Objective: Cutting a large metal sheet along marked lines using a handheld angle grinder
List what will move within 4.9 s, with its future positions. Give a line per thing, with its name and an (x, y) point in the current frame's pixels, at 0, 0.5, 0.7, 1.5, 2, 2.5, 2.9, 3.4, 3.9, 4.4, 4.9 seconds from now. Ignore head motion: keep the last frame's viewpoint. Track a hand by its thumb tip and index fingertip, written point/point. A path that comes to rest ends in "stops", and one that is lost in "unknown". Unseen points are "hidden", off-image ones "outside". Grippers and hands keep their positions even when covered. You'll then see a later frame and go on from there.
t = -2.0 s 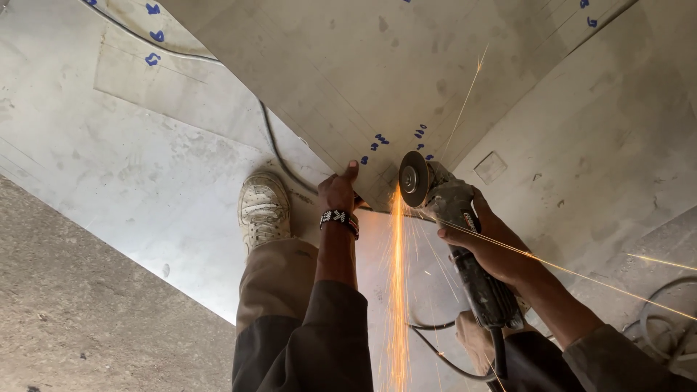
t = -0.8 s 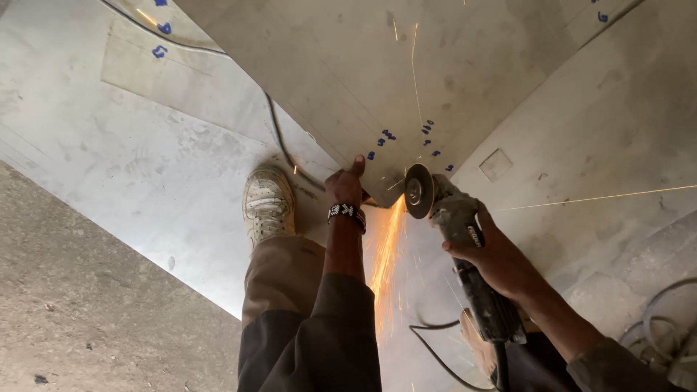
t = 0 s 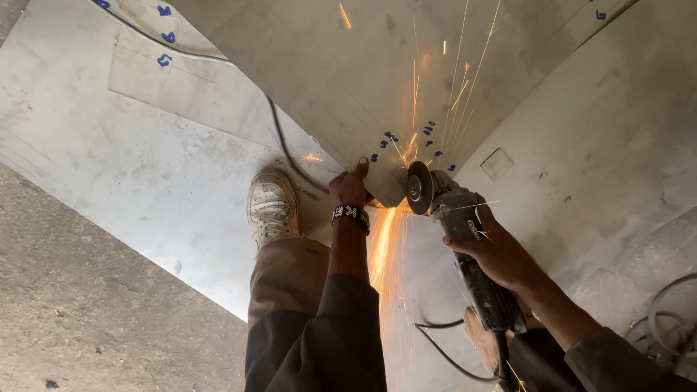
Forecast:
corded angle grinder: (468, 240) (473, 230) (472, 224) (470, 212) (469, 224) (471, 223) (468, 225) (472, 227) (536, 232) (586, 235) (688, 202)
large metal sheet with blue markings: (403, 68) (405, 64) (405, 61) (406, 63) (403, 65) (409, 63) (405, 59) (407, 56) (360, 49) (340, 42) (361, 35)
left hand: (374, 154)/(367, 176) (372, 160)/(366, 177) (370, 158)/(364, 175) (368, 163)/(364, 178) (376, 153)/(369, 174) (372, 161)/(367, 180) (379, 156)/(371, 178) (365, 163)/(357, 179) (258, 147)/(251, 172) (387, 147)/(372, 142) (461, 98)/(450, 123)
right hand: (446, 238)/(476, 194) (438, 223)/(474, 180) (447, 222)/(470, 182) (446, 203)/(465, 181) (440, 227)/(468, 187) (439, 225)/(476, 180) (430, 220)/(472, 175) (448, 225)/(483, 178) (521, 232)/(537, 181) (575, 233)/(579, 187) (679, 198)/(678, 162)

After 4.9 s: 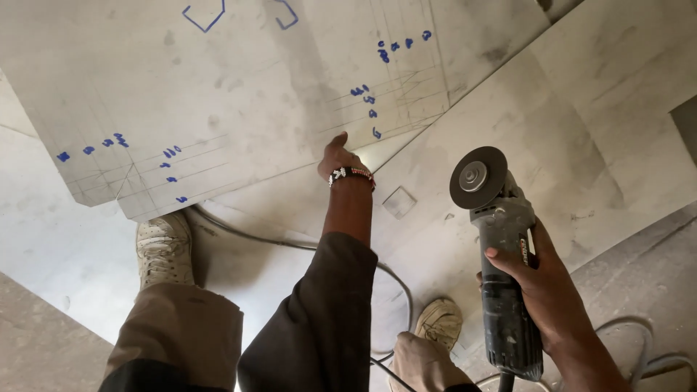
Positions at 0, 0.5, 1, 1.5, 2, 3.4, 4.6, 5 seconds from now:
corded angle grinder: (505, 253) (528, 240) (499, 254) (465, 274) (470, 302) (422, 273) (410, 264) (413, 262)
large metal sheet with blue markings: (229, 76) (234, 61) (209, 41) (207, 69) (232, 87) (235, 107) stops
left hand: (337, 138)/(342, 160) (353, 155)/(341, 168) (319, 126)/(315, 125) (279, 160)/(283, 163) (314, 179)/(310, 184) (315, 191)/(309, 194) stops
right hand: (489, 249)/(504, 211) (514, 238)/(526, 201) (484, 254)/(501, 212) (459, 271)/(459, 239) (450, 295)/(483, 248) (401, 259)/(442, 233) (387, 254)/(434, 230) (388, 244)/(433, 226)

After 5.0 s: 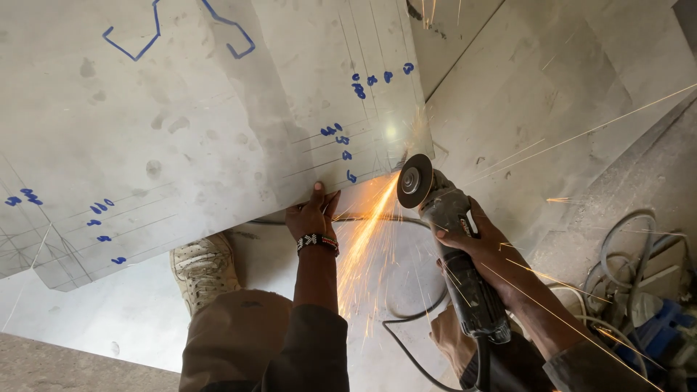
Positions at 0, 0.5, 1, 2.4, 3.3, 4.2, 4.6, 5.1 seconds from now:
corded angle grinder: (457, 242) (459, 237) (449, 241) (503, 254) (585, 115) outside outside (353, 39)
large metal sheet with blue markings: (196, 114) (196, 112) (195, 111) (196, 112) (262, 172) outside outside outside
left hand: (319, 187)/(312, 188) (320, 188)/(314, 188) (321, 186)/(311, 187) (320, 189)/(318, 198) (331, 193)/(328, 192) (275, 155)/(267, 157) (283, 129)/(279, 138) (288, 131)/(284, 139)
right hand: (432, 233)/(463, 198) (431, 228)/(459, 198) (426, 233)/(447, 204) (474, 256)/(499, 202) (580, 130)/(548, 74) outside (422, 30)/outside (345, 74)/(286, 22)

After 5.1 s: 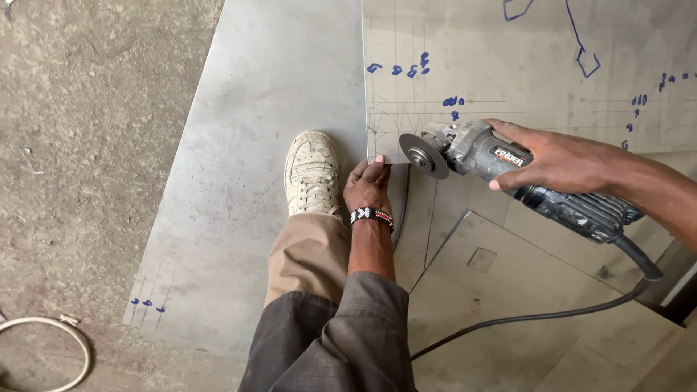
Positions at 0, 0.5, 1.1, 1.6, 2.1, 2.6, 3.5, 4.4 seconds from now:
corded angle grinder: (519, 174) (509, 172) (510, 175) (504, 175) (506, 182) (503, 200) (501, 197) (571, 291)
large metal sheet with blue markings: (534, 68) (525, 70) (525, 72) (525, 71) (530, 71) (525, 71) (527, 66) (566, 129)
left hand: (381, 159)/(369, 159) (380, 156)/(368, 156) (379, 156)/(367, 156) (381, 158)/(370, 157) (384, 158)/(373, 157) (381, 154)/(369, 156) (380, 155)/(369, 153) (453, 216)/(436, 205)
right hand: (494, 184)/(492, 116) (484, 186)/(480, 117) (484, 189)/(480, 118) (476, 189)/(482, 119) (476, 195)/(484, 128) (477, 210)/(483, 141) (471, 204)/(480, 136) (552, 289)/(567, 227)

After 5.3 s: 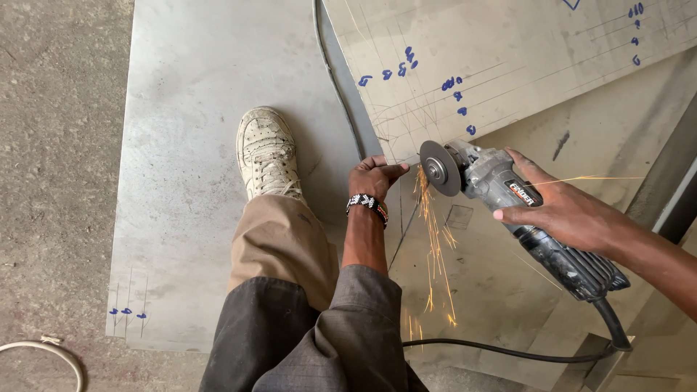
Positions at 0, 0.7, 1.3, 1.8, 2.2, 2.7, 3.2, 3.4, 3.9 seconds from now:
corded angle grinder: (518, 211) (514, 202) (511, 218) (510, 213) (513, 206) (509, 188) (509, 197) (508, 194) (504, 183)
large metal sheet with blue markings: (501, 50) (503, 41) (504, 45) (505, 39) stops
right hand: (496, 211)/(511, 145) (487, 206)/(513, 144) (487, 217)/(508, 155) (485, 215)/(506, 152) (487, 207)/(507, 142) (481, 188)/(498, 126) (482, 197)/(503, 135) (482, 194)/(504, 131) (477, 185)/(501, 124)

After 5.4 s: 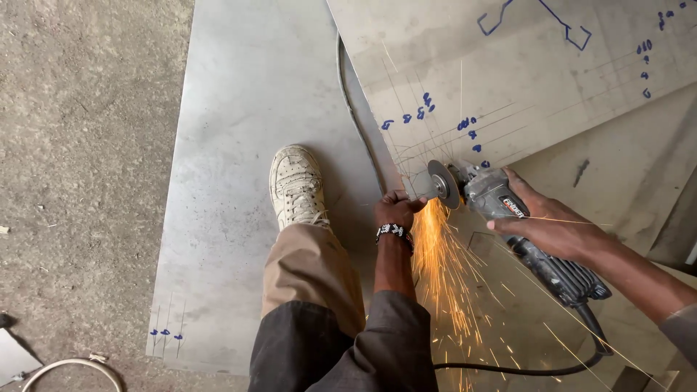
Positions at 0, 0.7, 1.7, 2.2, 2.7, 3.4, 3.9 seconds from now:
corded angle grinder: (513, 224) (597, 298) (437, 318) (408, 305) (409, 305) (420, 293) (407, 297)
large metal sheet with blue markings: (512, 76) (438, 104) (348, 70) (343, 71) (345, 74) (346, 68) (345, 68)
left hand: (426, 202)/(405, 200) (410, 249)/(418, 241) (374, 190)/(361, 177) (376, 193)/(362, 183) stops
right hand: (488, 224)/(509, 166) (581, 286)/(594, 241) (426, 302)/(456, 274) (392, 286)/(436, 274) (396, 284)/(438, 276) (411, 270)/(446, 260) (391, 270)/(437, 266)

